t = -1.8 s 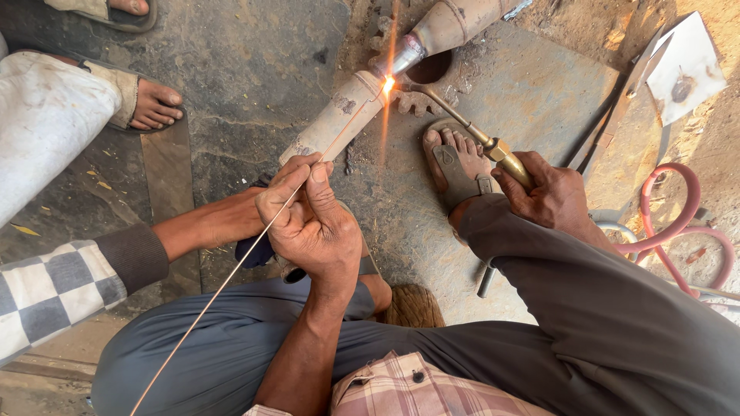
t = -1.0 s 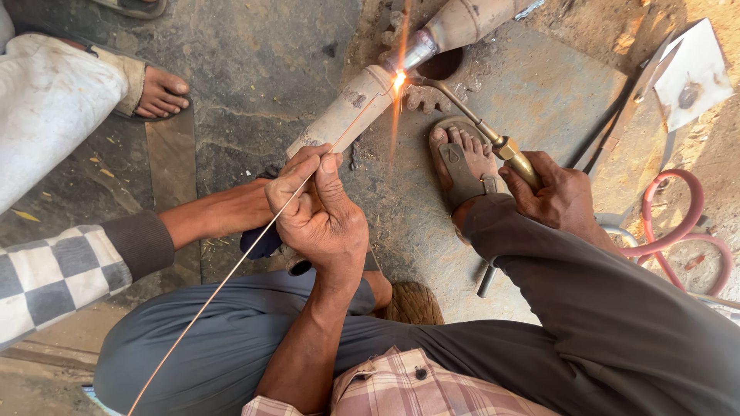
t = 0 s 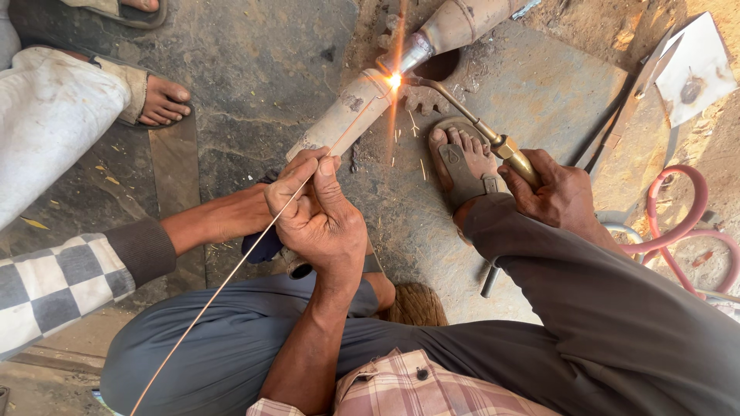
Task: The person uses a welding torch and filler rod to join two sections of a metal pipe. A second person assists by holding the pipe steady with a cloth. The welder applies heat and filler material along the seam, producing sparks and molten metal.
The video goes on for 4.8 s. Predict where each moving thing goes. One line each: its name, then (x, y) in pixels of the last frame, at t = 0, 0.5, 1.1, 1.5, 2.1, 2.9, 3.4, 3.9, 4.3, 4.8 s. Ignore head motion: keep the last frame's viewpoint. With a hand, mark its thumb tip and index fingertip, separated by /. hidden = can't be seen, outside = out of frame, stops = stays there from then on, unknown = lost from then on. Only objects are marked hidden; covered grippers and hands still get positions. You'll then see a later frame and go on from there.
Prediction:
thin copper filler rod: (260, 239) (259, 238) (260, 239) (259, 239) (257, 242) (257, 249) (260, 248) (261, 251) (265, 254) (268, 254)

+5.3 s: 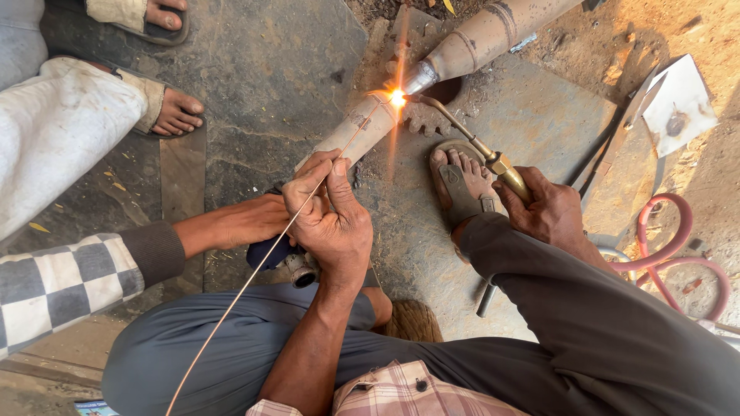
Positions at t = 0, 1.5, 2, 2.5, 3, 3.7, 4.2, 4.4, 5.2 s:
brass welding torch: (497, 163) (495, 166) (492, 165) (483, 162) (481, 138) (476, 141) (473, 140) (470, 139) (464, 141)
thin copper filler rod: (272, 251) (275, 254) (285, 254) (241, 251) (275, 215) (313, 201) (314, 200) (310, 201) (307, 201)
left hand: (345, 167)/(330, 166) (340, 170)/(328, 169) (335, 168)/(325, 166) (332, 183)/(332, 154) (336, 162)/(319, 165) (349, 167)/(336, 169) stops
right hand: (495, 189)/(509, 174) (492, 191)/(505, 177) (491, 190)/(503, 175) (486, 185)/(498, 169) (474, 166)/(482, 160) (470, 171)/(478, 162) (470, 170)/(479, 162) (466, 169)/(478, 162) (459, 172)/(469, 165)

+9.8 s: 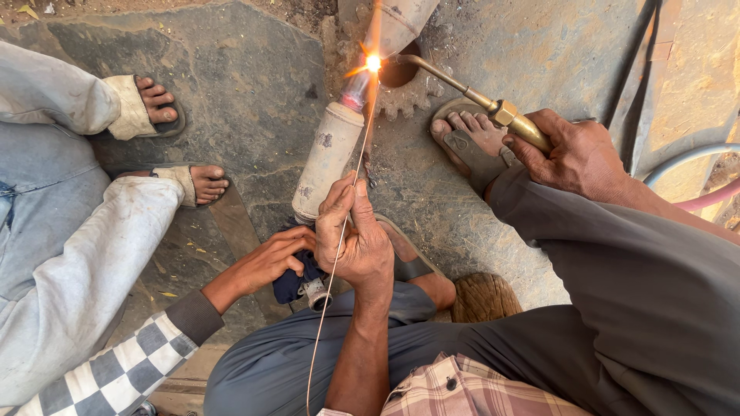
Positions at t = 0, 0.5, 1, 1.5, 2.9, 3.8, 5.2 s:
brass welding torch: (502, 113) (501, 115) (502, 115) (501, 113) (563, 90) (556, 100) (529, 112)
thin copper filler rod: (342, 238) (341, 240) (342, 241) (344, 242) (355, 237) (313, 245) (346, 226)
left hand: (363, 190)/(354, 191) (366, 192)/(358, 191) (367, 193)/(359, 191) (370, 192)/(361, 194) (381, 197)/(370, 199) (357, 192)/(337, 201) (371, 190)/(360, 193)
right hand: (509, 150)/(520, 133) (508, 148)/(519, 132) (508, 151)/(520, 132) (506, 149)/(518, 130) (550, 129)/(574, 107) (552, 137)/(565, 123) (532, 157)/(566, 152)

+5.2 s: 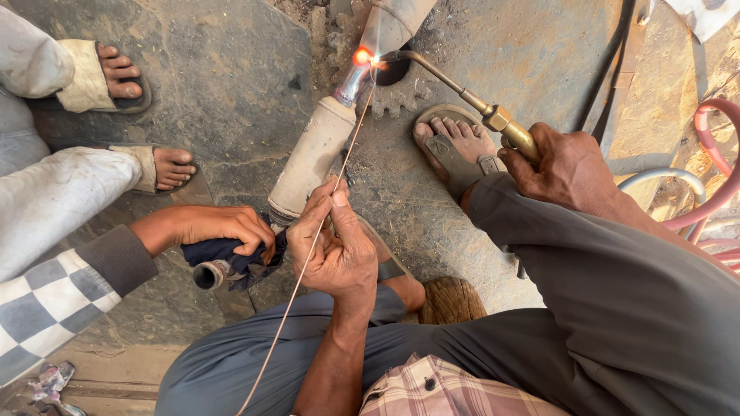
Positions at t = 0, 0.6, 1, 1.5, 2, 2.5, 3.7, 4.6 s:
brass welding torch: (496, 118) (496, 117) (495, 115) (491, 115) (486, 112) (486, 114) (484, 115) (478, 115)
right hand: (500, 162)/(532, 157) (501, 154)/(518, 141) (506, 162)/(511, 141) (504, 161)/(507, 141) (499, 154)/(510, 139) (497, 155)/(503, 134) (503, 157)/(493, 134) (508, 154)/(485, 137)

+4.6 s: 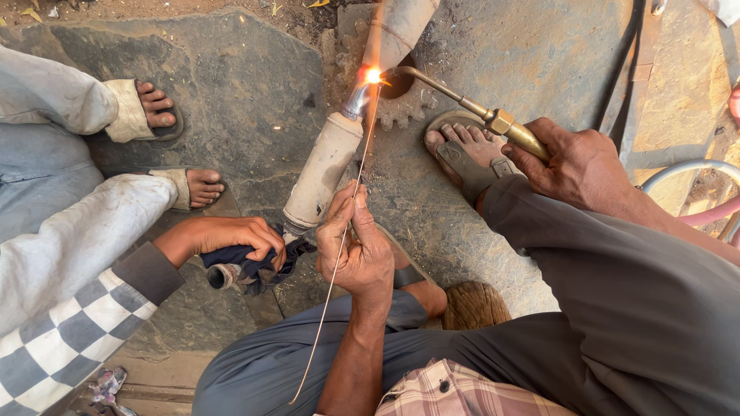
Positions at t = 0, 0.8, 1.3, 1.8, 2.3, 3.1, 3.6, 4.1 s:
right hand: (529, 160)/(505, 143) (540, 162)/(502, 145) (538, 162)/(500, 143) (540, 159)/(499, 143) (538, 158)/(500, 140) (545, 159)/(502, 142) stops

